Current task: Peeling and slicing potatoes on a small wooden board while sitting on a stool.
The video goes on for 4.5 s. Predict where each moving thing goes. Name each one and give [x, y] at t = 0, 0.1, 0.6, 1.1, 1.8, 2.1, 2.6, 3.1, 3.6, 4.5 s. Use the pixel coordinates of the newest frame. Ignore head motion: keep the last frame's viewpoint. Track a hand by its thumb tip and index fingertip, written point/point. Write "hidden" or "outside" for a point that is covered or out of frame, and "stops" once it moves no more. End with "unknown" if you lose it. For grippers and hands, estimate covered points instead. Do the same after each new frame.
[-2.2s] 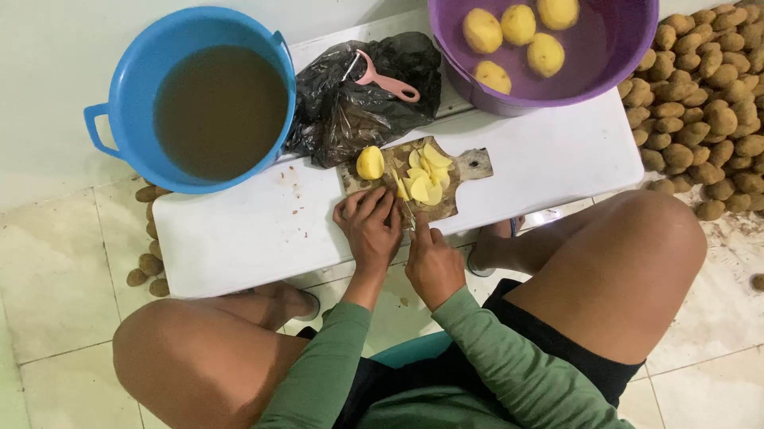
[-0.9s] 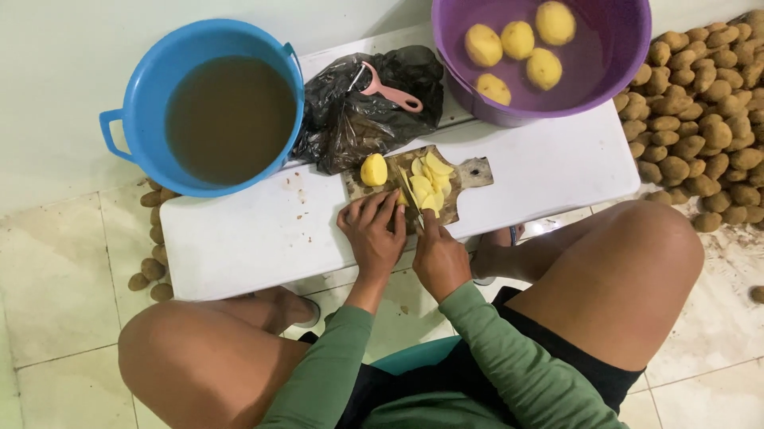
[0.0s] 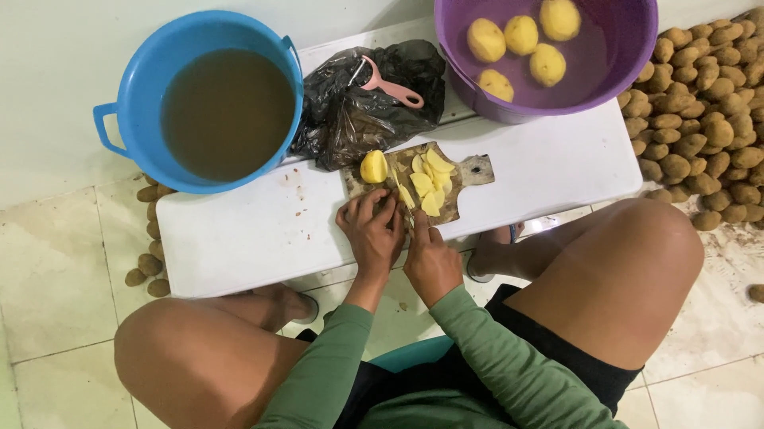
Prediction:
kitchen knife: [405, 209] [404, 208] [407, 206] [419, 201] [406, 210] [406, 205] [422, 212] [411, 211] [409, 212] [414, 205]
right hand: [414, 240]/[419, 209] [414, 240]/[420, 210] [415, 239]/[420, 203] [425, 225]/[430, 208] [414, 244]/[419, 213] [411, 240]/[418, 208] [428, 238]/[432, 213] [419, 240]/[423, 212] [415, 242]/[419, 215] [415, 232]/[421, 208]

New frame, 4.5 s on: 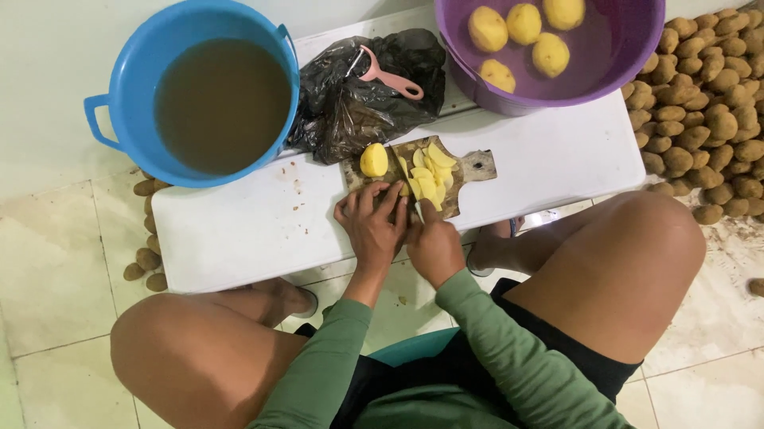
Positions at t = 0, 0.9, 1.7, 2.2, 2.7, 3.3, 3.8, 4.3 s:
kitchen knife: [414, 199] [410, 205] [416, 207] [415, 210] [411, 208] [414, 206] [420, 189] [436, 205]
left hand: [402, 195]/[400, 184] [396, 202]/[398, 196] [400, 196]/[401, 191] [397, 197]/[400, 193] [397, 198]/[399, 196] [400, 194]/[402, 189] [418, 199]/[396, 176] [433, 187]/[396, 152]
right hand: [415, 227]/[422, 202] [415, 234]/[422, 208] [421, 231]/[426, 207] [419, 237]/[422, 209] [417, 237]/[421, 208] [421, 233]/[426, 205] [429, 224]/[432, 196] [458, 244]/[448, 217]

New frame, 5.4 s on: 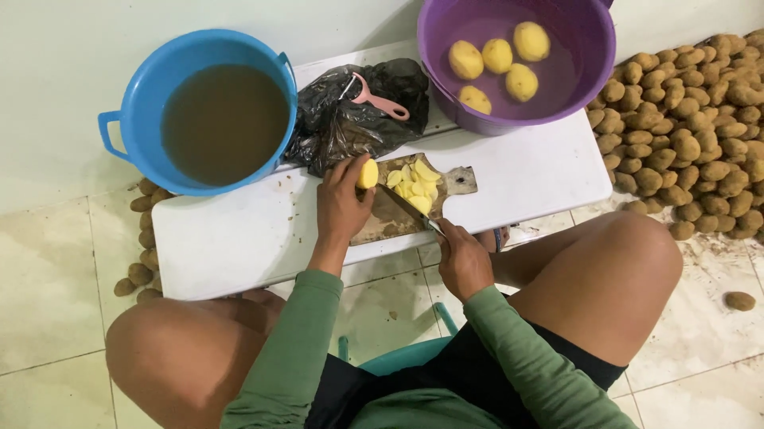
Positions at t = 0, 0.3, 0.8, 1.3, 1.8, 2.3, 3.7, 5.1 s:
kitchen knife: [419, 216] [419, 213] [408, 220] [413, 202] [393, 216] [396, 225] [408, 229] [386, 212]
peeled potato chunk: [366, 174] [363, 192] [356, 204] [367, 211] [359, 199] [365, 194] [368, 194] [373, 194]
left hand: [371, 190]/[367, 156] [370, 210]/[367, 177] [368, 221]/[351, 185] [371, 220]/[367, 200] [343, 208]/[341, 193] [371, 211]/[352, 180] [361, 208]/[361, 183] [365, 202]/[360, 185]
right hand: [442, 239]/[438, 220] [438, 237]/[435, 216] [416, 243]/[418, 224] [426, 228]/[427, 208] [402, 235]/[401, 218] [403, 247]/[404, 230] [419, 258]/[418, 238] [390, 241]/[397, 220]

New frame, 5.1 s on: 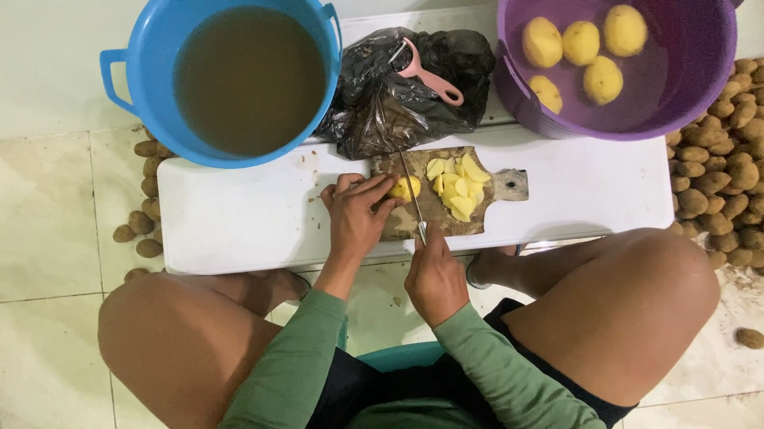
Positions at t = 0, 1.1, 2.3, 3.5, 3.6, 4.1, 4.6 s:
kitchen knife: [418, 212] [414, 216] [412, 213] [468, 237] [468, 235] [460, 235] [450, 238]
peeled potato chunk: [406, 188] [410, 189] [404, 189] [388, 201] stops
peeled potato wedge: hidden hidden hidden [411, 192] [411, 192] [409, 159] [392, 170]
left hand: [397, 199]/[395, 178] [416, 142]/[406, 133] [402, 205]/[400, 163] [400, 209]/[380, 188] [402, 195]/[398, 180] [403, 153]/[413, 151] [372, 185]/[383, 183]
right hand: [418, 246]/[429, 222] [414, 242]/[421, 238] [414, 240]/[421, 241] [477, 271]/[482, 279] [475, 268]/[481, 275] [470, 269]/[472, 278] [461, 271]/[460, 278]

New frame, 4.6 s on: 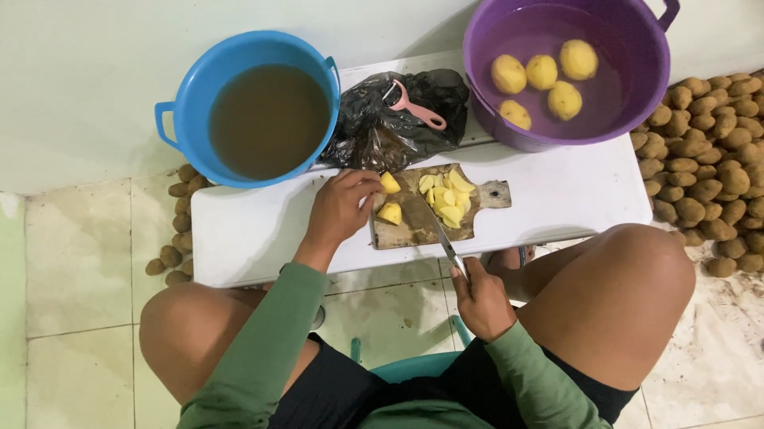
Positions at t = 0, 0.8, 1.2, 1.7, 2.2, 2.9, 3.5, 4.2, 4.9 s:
kitchen knife: [445, 242] [435, 240] [424, 243] [425, 231] [424, 228] [424, 230] [422, 231] [419, 230] [427, 239]
peeled potato chunk: [390, 213] [398, 218] [401, 208] [408, 210] stops
left hand: [372, 196]/[382, 194] [389, 225]/[409, 211] [407, 219]/[400, 200] [406, 217]/[405, 201] stops
right hand: [457, 270]/[458, 278] [448, 270]/[447, 273] [425, 267]/[431, 258] [425, 253]/[431, 243] [425, 251]/[431, 245] [424, 252]/[430, 253] [421, 253]/[429, 258] [418, 251]/[426, 255] [428, 261]/[438, 268]

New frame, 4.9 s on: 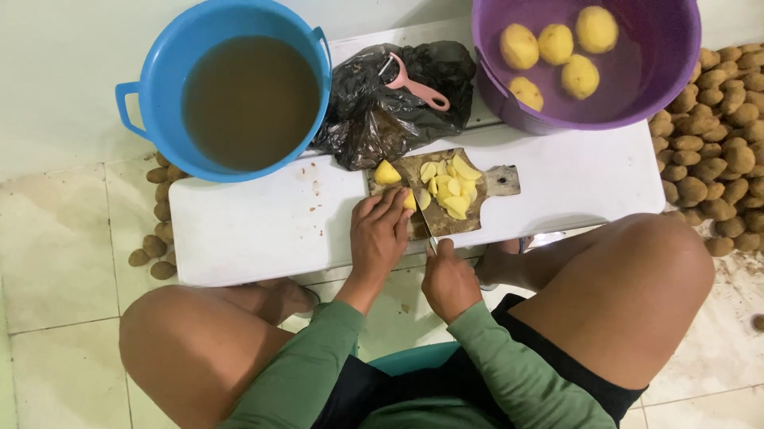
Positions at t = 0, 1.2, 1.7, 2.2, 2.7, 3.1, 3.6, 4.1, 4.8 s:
kitchen knife: [427, 230] [419, 222] [417, 220] [423, 222] [436, 216] [436, 217] [426, 218] stops
right hand: [429, 254]/[440, 260] [417, 247]/[427, 253] [415, 240]/[424, 250] [422, 243]/[433, 252] [441, 238]/[442, 254] [439, 238]/[444, 239] [426, 242]/[435, 248] [421, 244]/[431, 250] [425, 239]/[436, 249]

